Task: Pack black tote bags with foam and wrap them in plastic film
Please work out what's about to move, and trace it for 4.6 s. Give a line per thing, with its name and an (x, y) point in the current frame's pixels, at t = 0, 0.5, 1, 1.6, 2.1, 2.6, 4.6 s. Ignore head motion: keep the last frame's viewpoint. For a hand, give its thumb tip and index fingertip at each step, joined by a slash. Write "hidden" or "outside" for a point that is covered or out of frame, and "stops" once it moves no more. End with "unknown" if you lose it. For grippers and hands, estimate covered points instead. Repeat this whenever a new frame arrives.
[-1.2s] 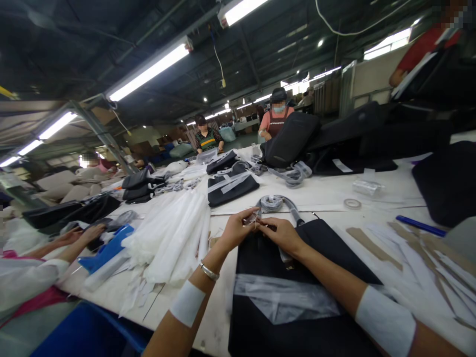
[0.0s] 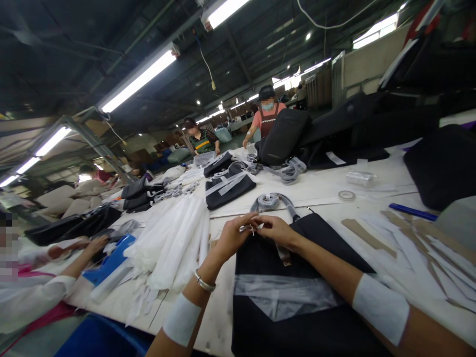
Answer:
black tote bag with film band: (297, 286) (297, 286) (297, 286) (300, 283) (301, 271) (260, 201) (219, 176)
brown paper hang tag: (254, 229) (255, 229) (226, 238) (234, 251) hidden hidden hidden
left hand: (250, 231)/(258, 212) (254, 229)/(246, 202) (224, 235)/(215, 223) (230, 251)/(230, 248) (234, 276)/(236, 273) (202, 216)/(202, 213) (292, 251)/(295, 247)
right hand: (259, 234)/(248, 223) (263, 217)/(258, 212) (263, 217)/(259, 215) (272, 197)/(269, 195) (368, 275)/(363, 253) (295, 183)/(297, 170) unknown

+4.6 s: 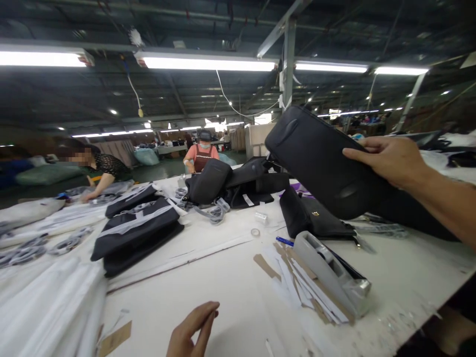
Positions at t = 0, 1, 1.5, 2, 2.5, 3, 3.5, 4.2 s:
black tote bag with gold clasp: (342, 169) (219, 325) (215, 333) (193, 266) (182, 338) (208, 346) (207, 349) (217, 352)
left hand: (215, 317)/(219, 308) outside/(152, 353) outside (178, 321)/(157, 261) outside outside outside/(140, 339) (238, 264)/(240, 251)
right hand: (344, 148)/(350, 148) (273, 333)/(268, 311) (244, 350)/(243, 338) (218, 301)/(212, 286) (251, 300)/(251, 268) (273, 350)/(266, 297) (244, 304)/(252, 311) (262, 311)/(271, 327)

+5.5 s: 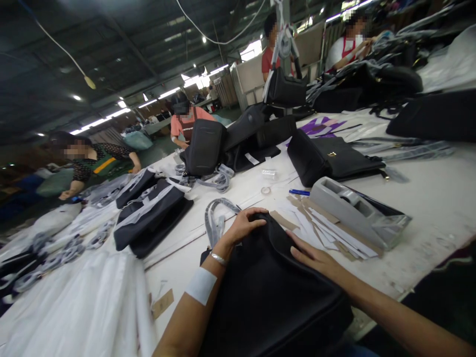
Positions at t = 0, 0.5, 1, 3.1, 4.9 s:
black tote bag with gold clasp: (271, 293) (274, 292) (273, 291) (253, 328) (240, 278)
left hand: (267, 224)/(267, 213) (271, 227)/(271, 222) (271, 226)/(271, 222) outside (247, 315)/(239, 296)
right hand: (290, 247)/(283, 234) (295, 262)/(284, 264) (288, 248)/(279, 252) unknown

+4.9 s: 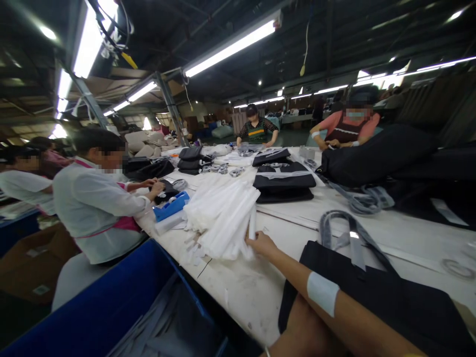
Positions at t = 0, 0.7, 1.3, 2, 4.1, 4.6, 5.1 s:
black tote bag with gold clasp: (372, 302) outside outside outside (432, 349) outside (403, 326)
long translucent white wrapping strip: (252, 223) outside (392, 282) (326, 259) (326, 259) outside (464, 304)
left hand: (360, 336)/(356, 312) (358, 316)/(341, 292) (356, 317)/(349, 300) (303, 296)/(293, 280) (368, 312)/(363, 285) unknown
right hand: (247, 240)/(251, 237) outside outside outside unknown

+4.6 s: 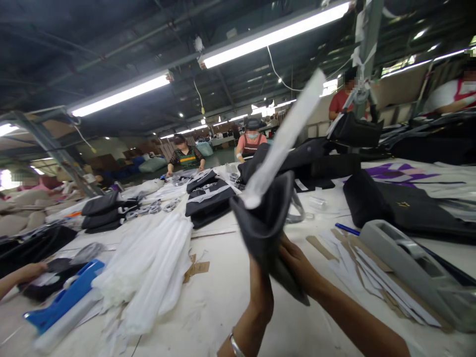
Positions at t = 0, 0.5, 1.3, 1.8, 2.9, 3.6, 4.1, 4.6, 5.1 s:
black tote bag with gold clasp: (268, 228) (278, 271) (280, 287) stops
long translucent white wrapping strip: (283, 144) (298, 237) (218, 285) (202, 288) (262, 280) (338, 246) (294, 224) (274, 276) (269, 280)
right hand: (273, 241)/(262, 227) (264, 276)/(259, 264) (270, 299)/(262, 276) (270, 300)/(262, 275) (336, 266)/(338, 251) (345, 230)/(349, 228) (294, 228)/(294, 238) (250, 290)/(251, 285) (278, 298)/(268, 276)

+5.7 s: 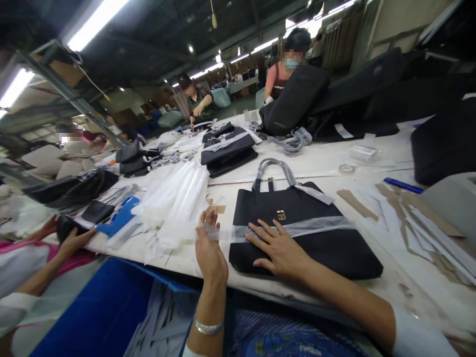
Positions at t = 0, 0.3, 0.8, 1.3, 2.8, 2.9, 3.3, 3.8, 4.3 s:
long translucent white wrapping strip: (268, 231) (284, 230) (292, 227) (290, 233) (279, 228) stops
small piece of clear tape: hidden hidden hidden hidden outside outside outside outside (331, 241)
left hand: (198, 225)/(203, 211) (239, 226)/(239, 210) (269, 234)/(270, 216) (282, 241)/(286, 223) (282, 253)/(285, 234) (282, 254)/(285, 235) (278, 253)/(286, 241) (278, 254)/(289, 239) (281, 248)/(283, 230)
right hand: (254, 264)/(246, 236) (254, 263)/(244, 236) (285, 241)/(272, 236) (305, 242)/(296, 230) outside outside outside outside (335, 246)/(338, 249)

